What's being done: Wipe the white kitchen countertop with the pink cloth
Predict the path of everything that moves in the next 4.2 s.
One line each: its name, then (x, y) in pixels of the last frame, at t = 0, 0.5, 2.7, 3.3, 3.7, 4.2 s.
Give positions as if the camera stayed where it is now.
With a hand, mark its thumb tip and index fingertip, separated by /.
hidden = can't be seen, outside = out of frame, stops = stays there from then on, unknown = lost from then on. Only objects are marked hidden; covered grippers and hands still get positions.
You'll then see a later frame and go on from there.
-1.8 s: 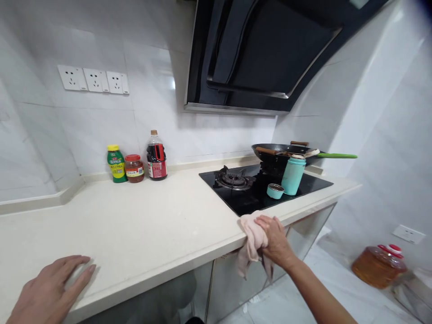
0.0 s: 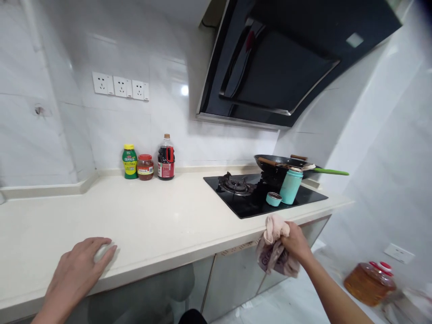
pink cloth: (276, 243) (268, 205) (123, 206) (189, 190) (123, 232) (204, 196)
right hand: (282, 234)/(282, 223) (261, 204)/(274, 194) (117, 219)/(115, 202) (179, 196)/(184, 189) (113, 256)/(117, 229) (199, 203)/(201, 195)

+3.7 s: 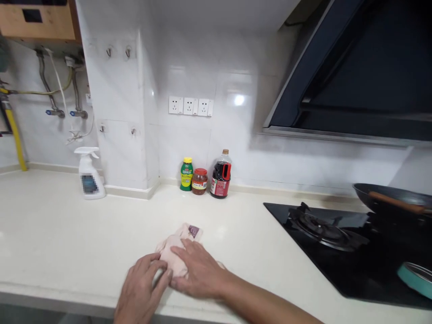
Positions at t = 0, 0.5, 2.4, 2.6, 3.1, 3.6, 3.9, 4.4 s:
pink cloth: (181, 252) (272, 231) (295, 244) (279, 226) (252, 202) (271, 227) (329, 303) (370, 314)
right hand: (172, 280)/(176, 245) (266, 240)/(266, 227) (286, 248)/(285, 230) (270, 228)/(273, 214) (248, 206)/(254, 197) (268, 232)/(271, 220) outside/(329, 287) (371, 288)/(337, 274)

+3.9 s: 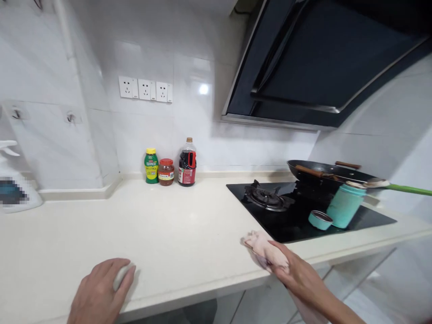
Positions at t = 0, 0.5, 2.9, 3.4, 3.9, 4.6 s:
pink cloth: (269, 255) (291, 254) (127, 206) (152, 210) (154, 218) (158, 231)
right hand: (276, 268)/(269, 243) (291, 236)/(273, 232) (118, 210)/(120, 203) (150, 212)/(151, 204) unknown

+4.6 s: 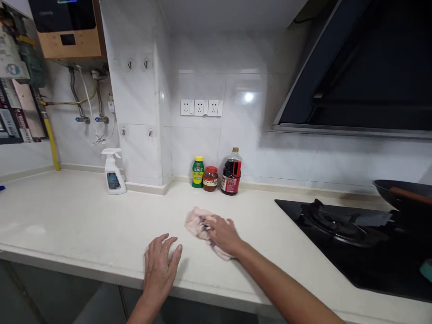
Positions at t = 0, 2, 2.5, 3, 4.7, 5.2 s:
pink cloth: (206, 229) (236, 284) (250, 274) outside outside outside
left hand: (177, 248)/(177, 241) (253, 304)/(234, 249) (269, 276)/(257, 252) outside outside outside

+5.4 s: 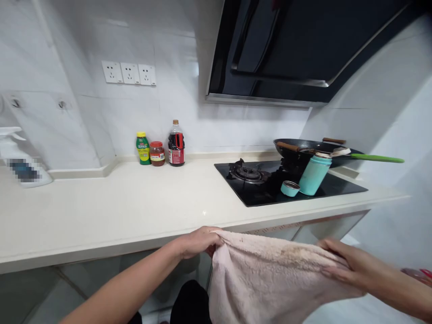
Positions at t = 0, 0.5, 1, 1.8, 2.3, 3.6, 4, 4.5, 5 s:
pink cloth: (273, 274) (210, 224) (191, 224) (255, 243) (221, 211) (191, 211) (196, 218) (181, 218) (160, 226)
left hand: (222, 247)/(224, 244) (177, 171)/(182, 172) (161, 217)/(152, 222) (213, 215)/(213, 201) (166, 159)/(167, 156) (172, 208)/(174, 198) (161, 229)/(164, 215) (114, 223)/(119, 217) (114, 224)/(118, 219)
right hand: (323, 261)/(342, 253) (249, 169)/(246, 170) (224, 214)/(234, 218) unknown

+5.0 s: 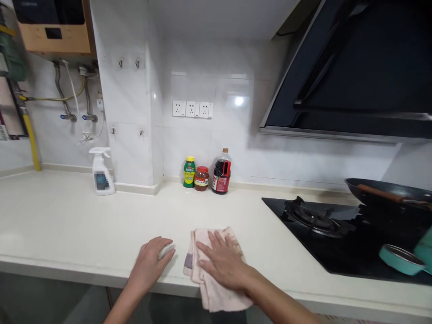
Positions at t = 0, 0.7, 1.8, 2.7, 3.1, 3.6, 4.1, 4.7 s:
pink cloth: (217, 267) (269, 232) (226, 269) (232, 214) (171, 219) (213, 227) (236, 244) (182, 265)
left hand: (171, 251)/(172, 244) (170, 246)/(169, 243) (171, 250)/(171, 245) (175, 252)/(175, 242) (171, 250)/(172, 245) (167, 250)/(169, 245) (170, 248)/(171, 243) (182, 252)/(178, 235)
right hand: (199, 264)/(198, 246) (264, 223)/(264, 216) (221, 277)/(211, 260) (222, 204)/(228, 200) (156, 219)/(164, 205) (206, 225)/(205, 218) (217, 240)/(226, 226) (239, 248)/(235, 238)

